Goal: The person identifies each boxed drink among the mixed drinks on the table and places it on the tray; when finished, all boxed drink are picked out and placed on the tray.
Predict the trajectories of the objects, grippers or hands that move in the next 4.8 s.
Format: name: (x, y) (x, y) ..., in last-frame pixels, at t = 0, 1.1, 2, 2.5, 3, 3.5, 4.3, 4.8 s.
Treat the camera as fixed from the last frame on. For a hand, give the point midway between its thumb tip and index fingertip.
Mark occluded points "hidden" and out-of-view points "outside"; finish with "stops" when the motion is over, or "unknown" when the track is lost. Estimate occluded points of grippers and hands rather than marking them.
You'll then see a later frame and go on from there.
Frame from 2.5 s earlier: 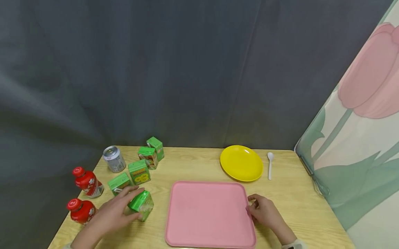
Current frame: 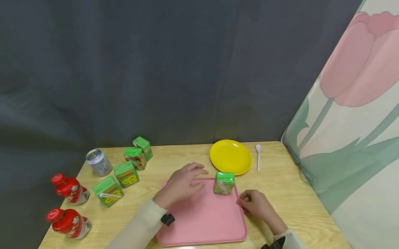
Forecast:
green drink carton: (108, 192) (120, 194) (133, 199) (149, 188) (187, 184) (198, 181) stops
left hand: (211, 179) (127, 187) (138, 193) (157, 184) (195, 182) (206, 180) (204, 179) (151, 166)

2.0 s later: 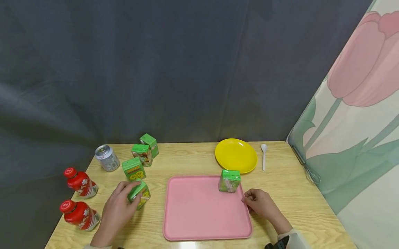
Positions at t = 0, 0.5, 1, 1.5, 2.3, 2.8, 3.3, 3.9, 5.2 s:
green drink carton: (140, 194) (157, 183) (193, 180) (204, 178) stops
green drink carton: (134, 169) (134, 169) (134, 169) (134, 169) (134, 169) (134, 169) (135, 171) (139, 181) (171, 177)
left hand: (146, 189) (163, 180) (201, 179) (212, 177) (210, 176) (158, 163) (140, 166) (144, 177) (178, 175)

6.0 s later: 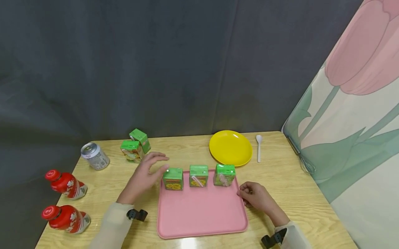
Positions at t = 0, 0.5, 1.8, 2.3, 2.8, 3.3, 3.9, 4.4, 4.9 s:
green drink carton: (132, 151) (136, 150) (137, 170) (140, 183) (142, 186) (169, 194) (228, 196) stops
left hand: (173, 163) (145, 149) (142, 165) (148, 177) (149, 183) (178, 194) (237, 198) (222, 175) (155, 140)

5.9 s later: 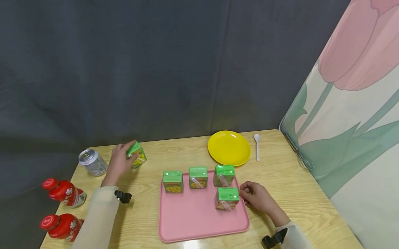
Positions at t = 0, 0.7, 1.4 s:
green drink carton: (137, 155) (135, 168) (137, 185)
left hand: (142, 148) (141, 161) (143, 179)

